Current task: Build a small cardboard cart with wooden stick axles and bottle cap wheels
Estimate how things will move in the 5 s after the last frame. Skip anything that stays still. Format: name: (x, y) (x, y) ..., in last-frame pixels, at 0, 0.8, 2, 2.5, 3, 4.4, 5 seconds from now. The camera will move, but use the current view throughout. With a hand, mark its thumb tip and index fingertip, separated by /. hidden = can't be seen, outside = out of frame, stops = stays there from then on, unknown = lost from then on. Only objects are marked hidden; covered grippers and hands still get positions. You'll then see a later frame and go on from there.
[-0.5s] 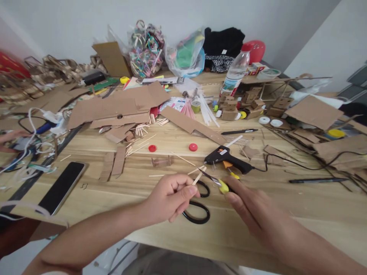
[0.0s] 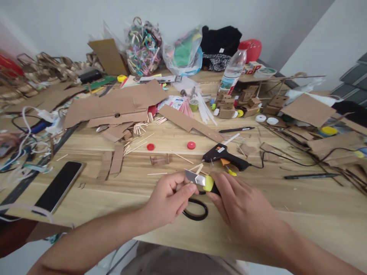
yellow and black utility knife: (208, 183) (258, 162) (197, 175) (208, 170) (204, 174) (233, 162) (236, 201)
short wooden stick: (197, 173) (171, 172) (190, 166) (186, 167) (192, 166) (186, 176) (202, 196)
left hand: (203, 182)/(193, 195) (172, 181)/(166, 198) (195, 173)/(187, 188) (193, 169)/(188, 184) (195, 174)/(187, 189) (190, 182)/(182, 197) (215, 197)/(205, 195)
right hand: (208, 190)/(207, 188) (252, 167)/(251, 172) (194, 180)/(201, 182) (205, 175)/(209, 176) (199, 178)/(208, 178) (222, 164)/(226, 167) (217, 188)/(220, 200)

